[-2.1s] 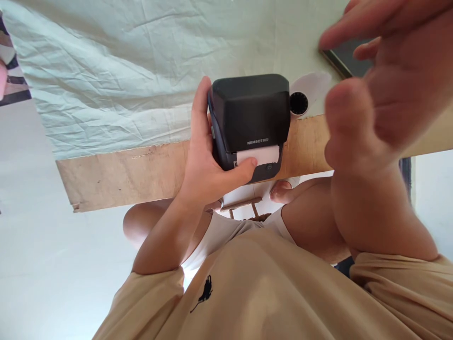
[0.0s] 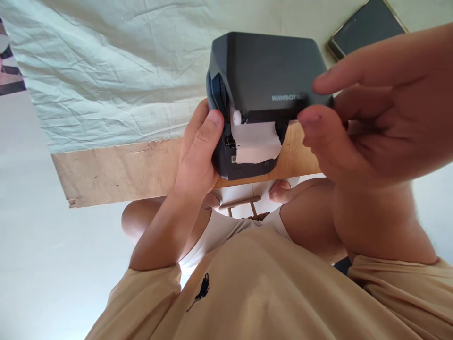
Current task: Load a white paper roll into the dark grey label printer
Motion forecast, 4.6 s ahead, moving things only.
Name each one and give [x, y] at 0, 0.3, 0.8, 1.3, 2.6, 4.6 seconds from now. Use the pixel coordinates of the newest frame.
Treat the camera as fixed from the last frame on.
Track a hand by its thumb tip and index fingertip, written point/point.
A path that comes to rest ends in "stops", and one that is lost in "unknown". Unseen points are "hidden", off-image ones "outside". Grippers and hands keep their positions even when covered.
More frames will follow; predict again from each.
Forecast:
dark grey label printer: [253, 111] [250, 114] [254, 116] [241, 111] [254, 109] [251, 118]
thick white paper roll with narrow core: [256, 140] [255, 128] [262, 128] [385, 46] [336, 65] [336, 65]
thin white paper roll with wide black core: [305, 108] [305, 108] [305, 108] [305, 108] [300, 114] [270, 104]
left hand: [220, 103]/[232, 120] [222, 115]/[242, 115] [229, 126]/[243, 112] [215, 88]/[235, 106] [227, 105]/[242, 96] [262, 141]/[241, 101]

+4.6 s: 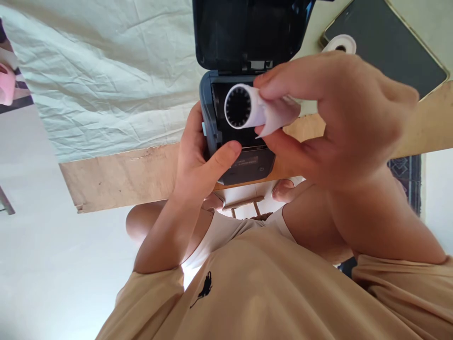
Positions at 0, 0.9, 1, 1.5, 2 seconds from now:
thin white paper roll with wide black core: [258, 108] [246, 130] [247, 131] [254, 157] [251, 158]
left hand: [250, 146]/[231, 106] [237, 148]/[222, 106] [241, 148]/[221, 97] [240, 163]/[202, 78] [243, 139]/[229, 105]
right hand: [265, 118]/[247, 96] [274, 138]/[269, 129] unknown

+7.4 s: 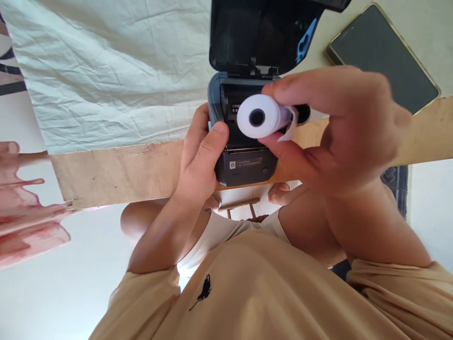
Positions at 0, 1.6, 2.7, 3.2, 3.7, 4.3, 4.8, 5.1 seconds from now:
dark grey label printer: [246, 121] [255, 122] [256, 129] stops
thick white paper roll with narrow core: [266, 117] [260, 138] [261, 163] stops
left hand: [232, 116]/[235, 125] [251, 154]/[241, 89] [247, 139]/[238, 98] [245, 140]/[240, 100] [242, 124]/[242, 97] [240, 126]/[239, 106] [237, 124]/[244, 106] [239, 128]/[238, 105]

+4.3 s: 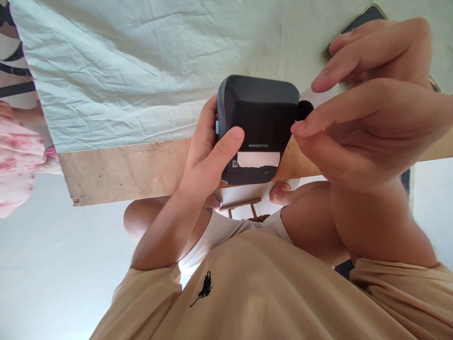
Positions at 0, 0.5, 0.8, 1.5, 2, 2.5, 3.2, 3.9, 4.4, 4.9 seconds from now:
dark grey label printer: [256, 127] [257, 126] [257, 127] [257, 127] [255, 125] [251, 121] [250, 121] [255, 117] [253, 121] [251, 120]
thick white paper roll with narrow core: [258, 160] [259, 160] [259, 160] [258, 159] [257, 157] [254, 152] [252, 151] [257, 137] [260, 128] [384, 45]
left hand: [242, 124]/[241, 105] [238, 122]/[245, 105] [241, 126]/[240, 104] [246, 128]/[240, 105] [192, 99]/[237, 101] [208, 106]/[229, 121] [199, 86]/[232, 126] [246, 111]/[246, 108] [238, 108]/[243, 103] [232, 99]/[241, 102]
right hand: [299, 123]/[287, 135] [294, 127]/[284, 126] [297, 123]/[281, 125] [306, 116]/[298, 129] [266, 143]/[269, 84] [267, 146]/[272, 81] [263, 148]/[270, 84] unknown

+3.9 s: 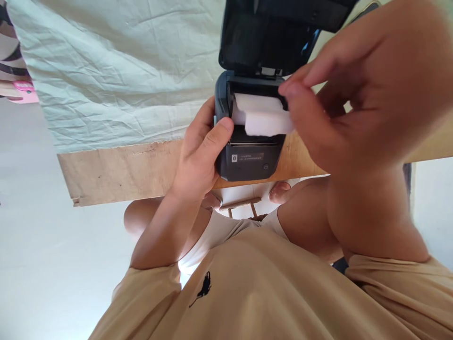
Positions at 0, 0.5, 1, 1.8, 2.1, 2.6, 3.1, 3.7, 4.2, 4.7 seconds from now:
thick white paper roll with narrow core: [256, 137] [259, 129] [384, 43] [320, 82] stops
thin white paper roll with wide black core: [304, 110] [304, 110] [304, 110] [304, 110] [304, 127] [303, 128] [299, 128] [301, 123] [325, 121] [267, 109]
left hand: [245, 112]/[245, 108] [237, 108]/[242, 103] [230, 100]/[239, 102] [248, 114]/[242, 112] [249, 115]/[243, 115] [249, 114]/[245, 111] [248, 116]/[241, 113] [253, 115]/[245, 109] [247, 115]/[242, 118] [246, 120]/[239, 114]

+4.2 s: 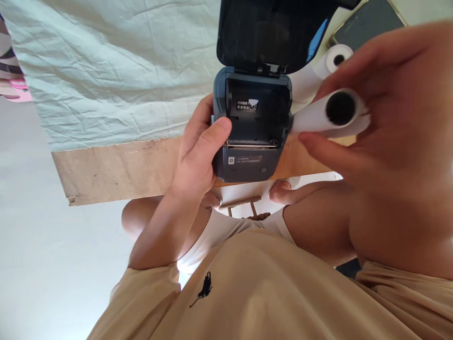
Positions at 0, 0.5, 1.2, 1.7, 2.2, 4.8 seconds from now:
dark grey label printer: [252, 115] [249, 118] [255, 116] [258, 123] [257, 123] [256, 151]
thin white paper roll with wide black core: [327, 113] [265, 101] [254, 129] [261, 159] [247, 163] [262, 179]
left hand: [244, 109]/[239, 113] [243, 113]/[237, 110] [248, 155]/[230, 110] [249, 168]/[233, 103] [251, 135]/[242, 103] [211, 155]/[196, 88]
right hand: [299, 130]/[300, 79] [282, 115]/[261, 100] unknown

